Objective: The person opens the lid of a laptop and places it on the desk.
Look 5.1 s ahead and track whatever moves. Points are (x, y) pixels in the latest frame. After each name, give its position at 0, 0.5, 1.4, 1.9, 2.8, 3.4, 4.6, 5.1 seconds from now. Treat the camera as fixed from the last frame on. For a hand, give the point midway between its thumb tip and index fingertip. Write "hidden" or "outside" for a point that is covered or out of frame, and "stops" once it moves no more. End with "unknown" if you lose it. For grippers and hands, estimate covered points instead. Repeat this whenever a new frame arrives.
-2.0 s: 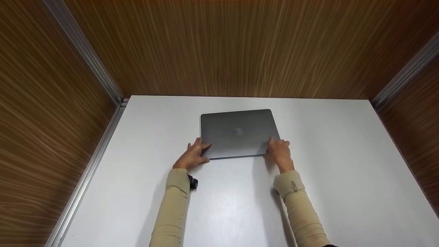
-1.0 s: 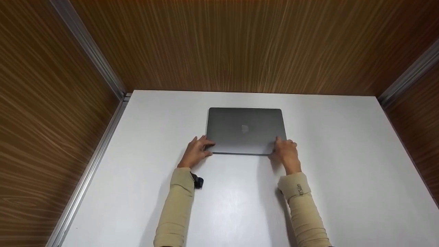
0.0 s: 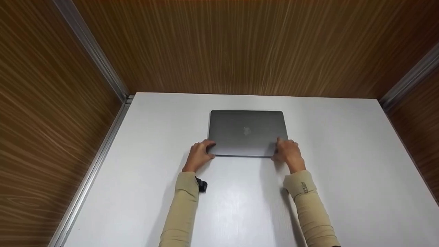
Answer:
left hand: (218, 147) (217, 147) (217, 146) (218, 147) (219, 147) (220, 150) (227, 174) (229, 176)
right hand: (280, 151) (281, 151) (282, 150) (283, 149) (286, 144) stops

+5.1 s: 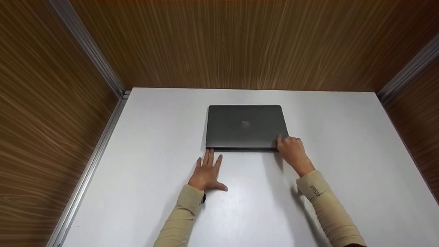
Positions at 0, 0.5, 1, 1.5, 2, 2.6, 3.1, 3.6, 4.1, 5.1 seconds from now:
right hand: (285, 138) (285, 136) (284, 137) (284, 135) (285, 135) (287, 132) (288, 131) (290, 132) (295, 132) (295, 127)

